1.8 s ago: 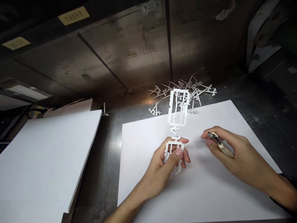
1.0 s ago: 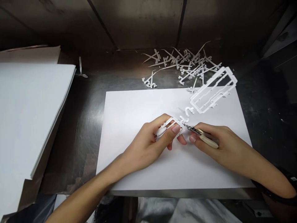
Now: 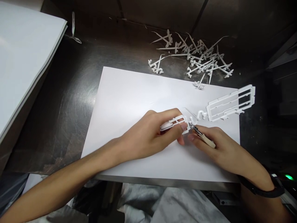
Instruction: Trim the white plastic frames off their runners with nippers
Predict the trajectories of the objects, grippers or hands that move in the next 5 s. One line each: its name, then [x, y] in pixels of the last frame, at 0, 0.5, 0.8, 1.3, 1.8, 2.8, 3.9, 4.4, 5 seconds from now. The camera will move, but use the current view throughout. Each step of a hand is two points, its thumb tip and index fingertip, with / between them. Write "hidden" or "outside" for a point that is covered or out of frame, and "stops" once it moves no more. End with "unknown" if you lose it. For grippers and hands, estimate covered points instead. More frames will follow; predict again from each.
cream-handled nippers: [201, 135] [199, 133] [209, 127] [208, 119] [215, 128] [231, 110] [221, 110] [223, 110] [224, 109]
white plastic frame: [174, 125] [173, 122] [162, 102] [165, 104] [167, 114] [172, 118] [174, 120] [170, 121] [168, 119]
white plastic frame with runner: [231, 103] [205, 106] [177, 89] [166, 90] [182, 130] [198, 128] [194, 129] [194, 132] [195, 130]
left hand: [187, 133]/[187, 135] [186, 129]/[185, 133] [180, 103]/[178, 113] [174, 115]/[179, 96] [191, 113]/[192, 102] [176, 102]/[189, 106] [173, 102]/[195, 111] [184, 118]/[187, 117] [179, 116]/[185, 115]
right hand: [188, 136]/[197, 147] [187, 132]/[193, 145] [194, 130]/[210, 142] [194, 118]/[191, 109] [193, 132]/[187, 126] [206, 113]/[205, 117] [206, 111]/[204, 119] [207, 113]/[205, 122] [207, 113]/[205, 122]

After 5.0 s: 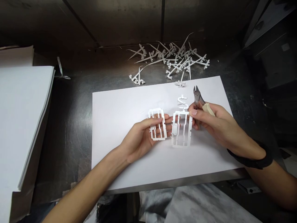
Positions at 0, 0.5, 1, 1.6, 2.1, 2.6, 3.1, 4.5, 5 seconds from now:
cream-handled nippers: [202, 103] [204, 99] [216, 90] [246, 107] [237, 110] [234, 93] [204, 101] [194, 137] [191, 143]
white plastic frame: [157, 125] [158, 123] [155, 126] [157, 128] [139, 128] [156, 134] [158, 127] [151, 138] [151, 137]
white plastic frame with runner: [182, 129] [181, 123] [217, 118] outside outside [256, 111] [180, 122] [163, 128] [162, 127]
left hand: [165, 119]/[171, 116] [151, 106]/[170, 108] [156, 109]/[168, 113] [158, 117]/[159, 117] [148, 105]/[150, 117] [167, 112]/[163, 115] [176, 128]/[170, 120] [165, 112]/[170, 121] [164, 114]/[162, 117]
right hand: [188, 111]/[191, 118] [189, 106]/[191, 113] [201, 104]/[204, 107] [270, 84]/[254, 88] [259, 89]/[251, 90] [225, 93]/[226, 99] [189, 105]/[190, 111] [176, 143]/[174, 140] [186, 136]/[175, 140]

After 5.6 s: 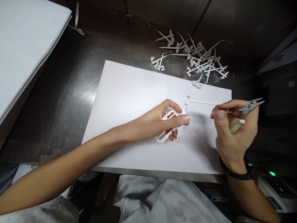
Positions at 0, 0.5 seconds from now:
cream-handled nippers: [242, 113] [206, 128]
right hand: [215, 111]/[221, 110] [183, 132]/[194, 128]

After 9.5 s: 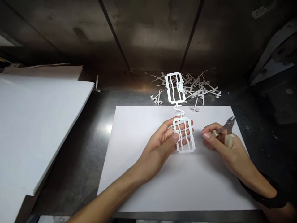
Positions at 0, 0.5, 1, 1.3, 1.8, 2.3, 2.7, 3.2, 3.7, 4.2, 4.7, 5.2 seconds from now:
cream-handled nippers: [226, 131] [225, 138] [225, 142] [225, 143] [227, 137] [224, 137] [216, 134] [213, 135] [212, 136] [211, 138] [215, 135] [230, 127]
pair of white plastic frames on a runner: [179, 111] [187, 113] [192, 113] [188, 114] [154, 115] [170, 116] [169, 114] [172, 116] [171, 117] [171, 119] [185, 134] [196, 153]
left hand: [182, 132]/[183, 119] [188, 139]/[193, 120] [193, 142]/[199, 124] [184, 134]/[197, 125] [165, 127]/[178, 128] [158, 113]/[178, 131] [165, 117]/[183, 126] [165, 121]/[191, 129] [164, 122]/[192, 129] [170, 124]/[185, 137] [185, 141]/[180, 154] [192, 166]/[185, 171]
right hand: [204, 133]/[204, 138] [201, 142]/[201, 146] [203, 148]/[204, 153] [200, 145]/[201, 149] [205, 141]/[202, 143] [203, 142]/[200, 139] [199, 138]/[196, 137] [198, 139]/[195, 138] [197, 138]/[194, 139] [197, 140]/[195, 142] [199, 137]/[196, 139] [211, 130]/[208, 127]

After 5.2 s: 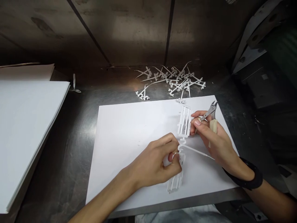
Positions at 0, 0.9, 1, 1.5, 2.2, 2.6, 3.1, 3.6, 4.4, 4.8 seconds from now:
cream-handled nippers: [211, 116] [225, 113] [225, 113] [231, 112] [235, 112] [238, 111] [215, 116] [197, 130] [213, 122] [213, 118]
pair of white plastic frames on a runner: [182, 144] [178, 137] [178, 136] [180, 140] [186, 149] [183, 142] [161, 119] [154, 114] [164, 120] [163, 118]
left hand: [179, 158]/[172, 164] [173, 138]/[171, 144] [173, 139]/[171, 143] [176, 139]/[177, 143] [179, 141]/[195, 160] [171, 136]/[188, 163] [175, 134]/[169, 135] [147, 116]/[168, 124] [153, 119]/[176, 131] [161, 120]/[174, 127]
right hand: [194, 120]/[193, 118] [204, 114]/[203, 123] [204, 115]/[203, 125] [212, 113]/[210, 125] [213, 110]/[212, 124] [216, 108]/[215, 120] [194, 119]/[197, 125] [183, 131]/[186, 136] [191, 123]/[193, 120] [190, 124]/[191, 119]

